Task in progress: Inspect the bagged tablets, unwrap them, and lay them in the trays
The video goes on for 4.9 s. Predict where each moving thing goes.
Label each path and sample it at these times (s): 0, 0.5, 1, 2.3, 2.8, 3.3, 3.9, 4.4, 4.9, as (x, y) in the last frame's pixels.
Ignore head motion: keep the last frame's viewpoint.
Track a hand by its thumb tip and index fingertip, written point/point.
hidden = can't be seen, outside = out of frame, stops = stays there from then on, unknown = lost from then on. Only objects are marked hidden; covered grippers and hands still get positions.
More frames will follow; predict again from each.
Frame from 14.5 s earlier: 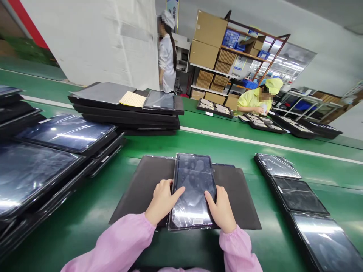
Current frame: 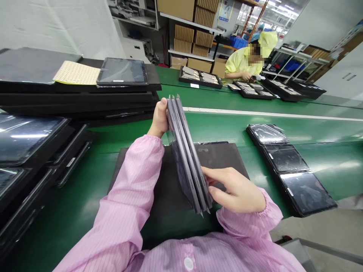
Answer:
stack of bagged black tablets: (188, 155) (186, 167) (195, 172) (198, 180) (194, 154) (196, 160) (202, 182) (186, 183) (201, 151)
right hand: (213, 190)/(185, 177) (197, 213)/(187, 162) (179, 205)/(191, 137) (188, 198)/(193, 155) (189, 194)/(201, 153) (181, 187)/(176, 164) (185, 199)/(179, 174) (186, 188)/(180, 158) (188, 183)/(185, 161)

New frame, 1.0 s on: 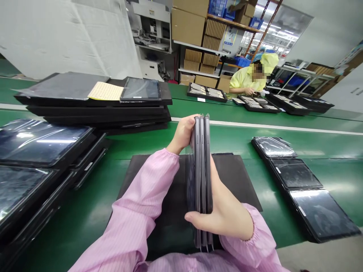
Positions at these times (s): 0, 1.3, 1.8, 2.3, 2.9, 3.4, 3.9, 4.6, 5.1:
stack of bagged black tablets: (201, 180) (205, 187) (201, 163) (202, 168) (208, 189) (194, 189) (207, 160) (210, 177) (179, 169)
left hand: (191, 116)/(199, 129) (201, 127)/(212, 135) unknown
right hand: (185, 212)/(198, 148) (194, 206)/(200, 163) (194, 202)/(207, 162) (188, 194)/(185, 171) (191, 206)/(188, 180) (192, 196)/(188, 165) (194, 192)/(192, 170) (214, 204)/(208, 174) (181, 214)/(172, 173)

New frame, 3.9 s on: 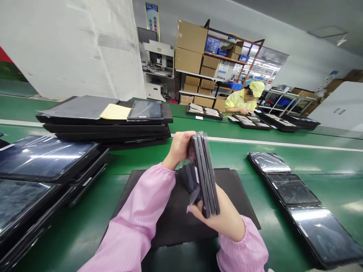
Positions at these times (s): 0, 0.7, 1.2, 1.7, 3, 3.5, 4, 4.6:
stack of bagged black tablets: (203, 174) (206, 191) (178, 183) (182, 175) (188, 172) stops
left hand: (189, 132)/(194, 147) (180, 143)/(186, 149) unknown
right hand: (191, 206)/(190, 183) (210, 217)/(205, 188) (178, 231)/(171, 187) (185, 234)/(177, 182) (203, 206)/(197, 204) (204, 208)/(202, 206) (201, 209)/(194, 203) (200, 204)/(195, 204)

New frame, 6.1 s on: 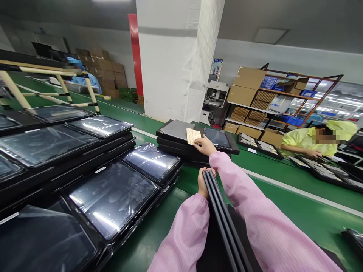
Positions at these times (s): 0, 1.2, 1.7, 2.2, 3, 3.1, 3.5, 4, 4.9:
stack of bagged black tablets: (224, 223) hidden (230, 230) (256, 243) (214, 235) (208, 232) (208, 225) (209, 226) (242, 255)
right hand: (191, 147)/(191, 143) (190, 144)/(192, 140) (191, 137)/(193, 135) (271, 189)/(265, 187) (194, 136)/(195, 134) (192, 138)/(192, 135) (191, 140)/(192, 137) (190, 140)/(192, 137) (241, 187)/(245, 190)

